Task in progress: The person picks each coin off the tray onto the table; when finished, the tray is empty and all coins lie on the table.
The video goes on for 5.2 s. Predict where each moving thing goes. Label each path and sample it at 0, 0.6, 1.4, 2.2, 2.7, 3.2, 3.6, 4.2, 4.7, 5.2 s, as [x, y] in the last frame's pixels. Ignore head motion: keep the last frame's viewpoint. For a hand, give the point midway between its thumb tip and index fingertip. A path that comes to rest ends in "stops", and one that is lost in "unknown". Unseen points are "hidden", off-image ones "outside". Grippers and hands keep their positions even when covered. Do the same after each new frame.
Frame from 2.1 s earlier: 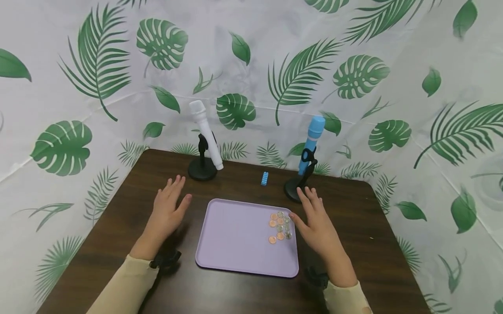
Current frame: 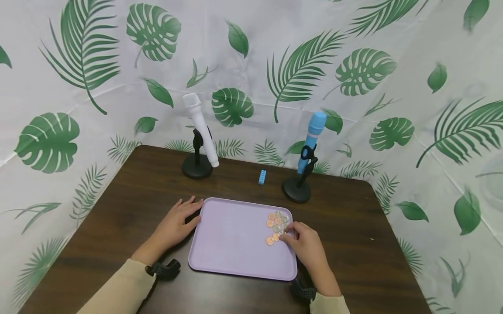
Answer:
silver coin: [282, 235] [282, 234] [284, 237] [314, 221] [309, 224] [308, 220] stops
copper coin: [276, 236] [276, 236] [276, 236] [276, 236] [276, 236] [276, 236] [276, 236] [276, 240] [278, 241] [320, 215]
right hand: [285, 235] [285, 235] [287, 239] [316, 221] [312, 224] [311, 224] [305, 221] [277, 240] [281, 238] [321, 216]

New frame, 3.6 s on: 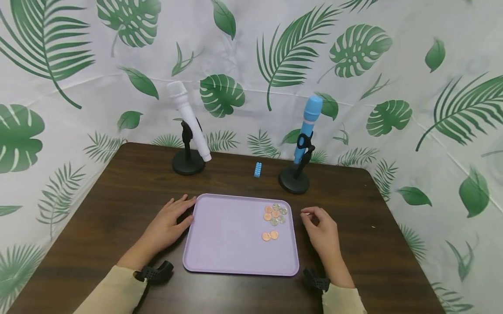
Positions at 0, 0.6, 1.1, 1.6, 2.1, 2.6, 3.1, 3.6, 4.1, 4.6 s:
copper coin: [273, 235] [274, 235] [276, 236] [319, 206] [321, 204] [318, 207] [316, 211] stops
right hand: [304, 214] [275, 235] [279, 233] [320, 207] [325, 206] [323, 206] [320, 211] [317, 212] [317, 212] [327, 207]

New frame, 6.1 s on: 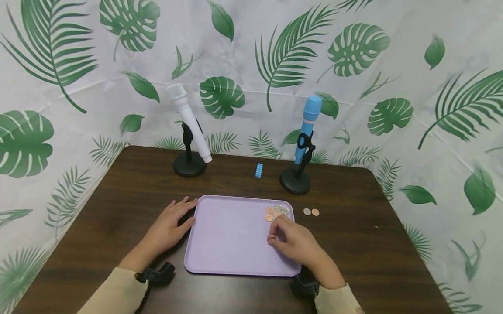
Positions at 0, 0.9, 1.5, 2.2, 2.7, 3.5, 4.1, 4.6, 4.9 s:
copper coin: [270, 239] [332, 204] [331, 210] [323, 213] stops
right hand: [272, 239] [335, 203] [333, 210] [328, 215] [331, 211] [301, 210] [286, 221] [284, 226] [284, 228]

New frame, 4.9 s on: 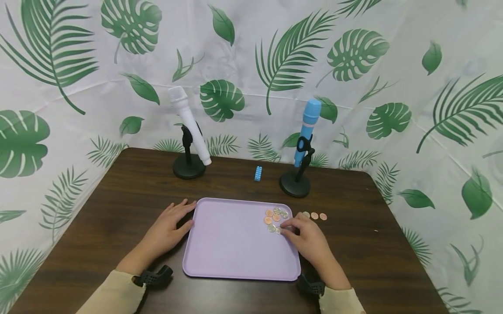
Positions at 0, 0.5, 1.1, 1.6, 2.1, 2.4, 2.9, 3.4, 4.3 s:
silver coin: [278, 230] [278, 229] [279, 230] [319, 210] [336, 212] [338, 215] [333, 217] [331, 216] [329, 217]
right hand: [283, 231] [281, 231] [283, 230] [321, 211] [339, 213] [340, 216] [337, 217] [335, 218] [350, 209]

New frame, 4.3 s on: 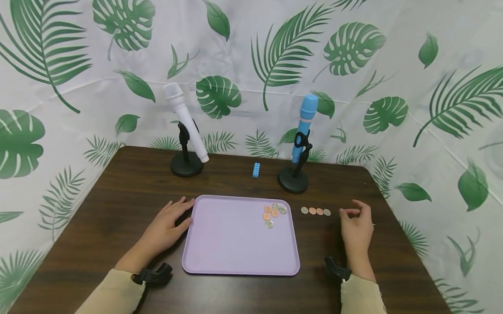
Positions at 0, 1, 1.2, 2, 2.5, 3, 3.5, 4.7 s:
silver coin: [282, 210] [281, 213] [282, 215] [282, 223] [289, 221] [312, 209] [345, 209] [336, 214]
right hand: [348, 204] [284, 217] [284, 218] [284, 224] [292, 222] [314, 207] [349, 207] [340, 214]

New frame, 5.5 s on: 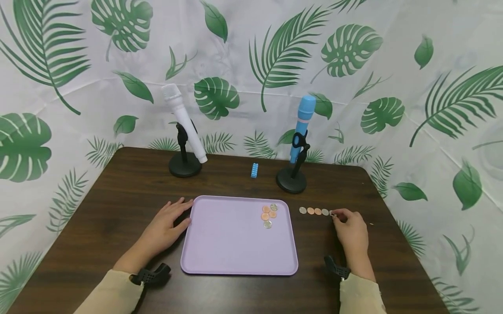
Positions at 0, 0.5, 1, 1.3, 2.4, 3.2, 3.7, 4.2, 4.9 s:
copper coin: [273, 215] [273, 215] [273, 215] [273, 215] [276, 229] [279, 233] [309, 208] [316, 210] [306, 219]
right hand: [336, 215] [336, 215] [331, 200] [289, 208] [277, 225] [281, 231] [313, 210] [319, 212] [310, 219]

